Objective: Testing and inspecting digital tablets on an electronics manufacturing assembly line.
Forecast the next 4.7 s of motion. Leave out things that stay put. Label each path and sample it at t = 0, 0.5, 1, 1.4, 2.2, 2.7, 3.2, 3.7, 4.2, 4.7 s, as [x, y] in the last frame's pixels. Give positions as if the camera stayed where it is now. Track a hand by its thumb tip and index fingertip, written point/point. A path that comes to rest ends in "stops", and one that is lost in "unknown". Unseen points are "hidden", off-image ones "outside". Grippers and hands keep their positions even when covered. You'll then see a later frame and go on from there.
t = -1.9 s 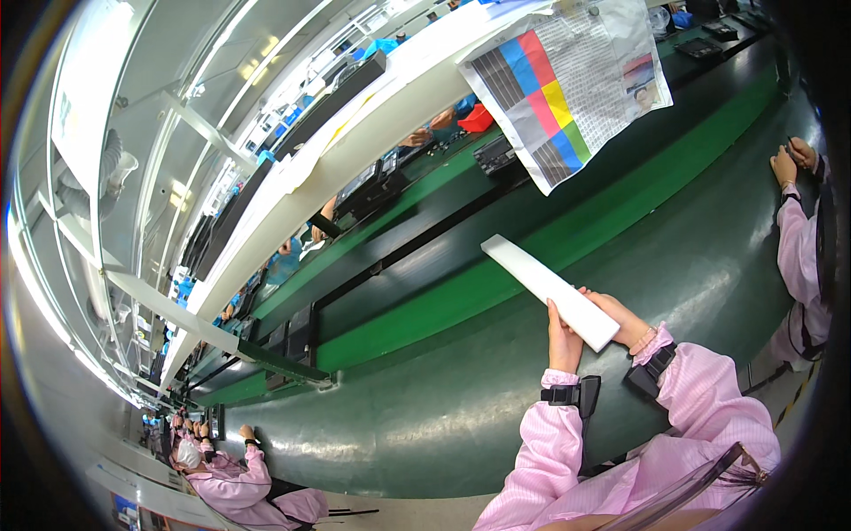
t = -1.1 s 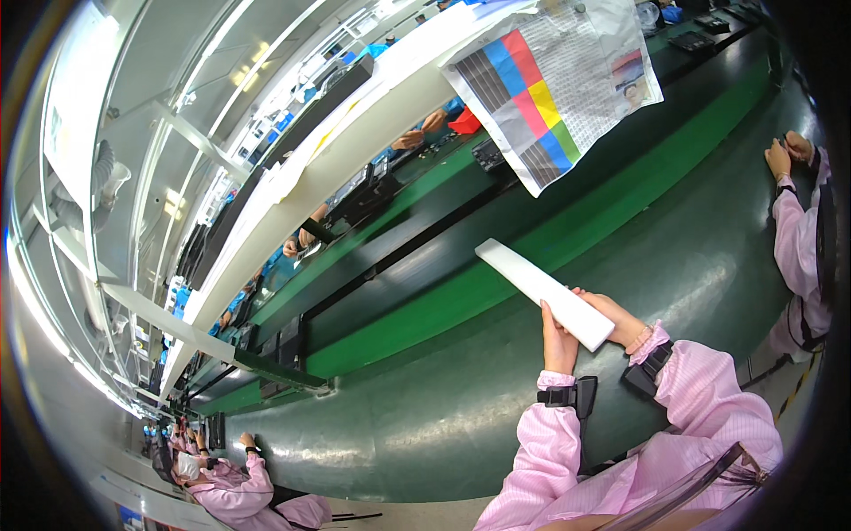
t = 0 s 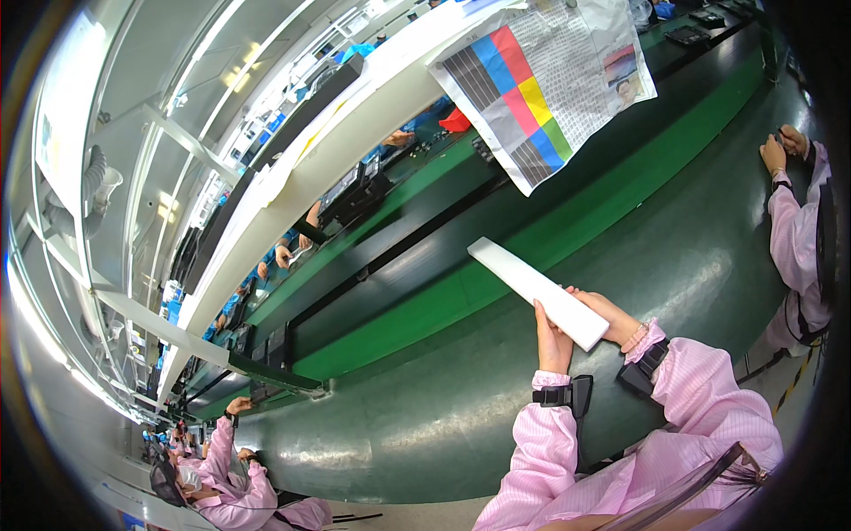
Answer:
right hand: [574, 295]/[559, 302] [574, 297]/[560, 303] [573, 299]/[561, 303] [559, 307]/[547, 316] [572, 300]/[558, 310] stops

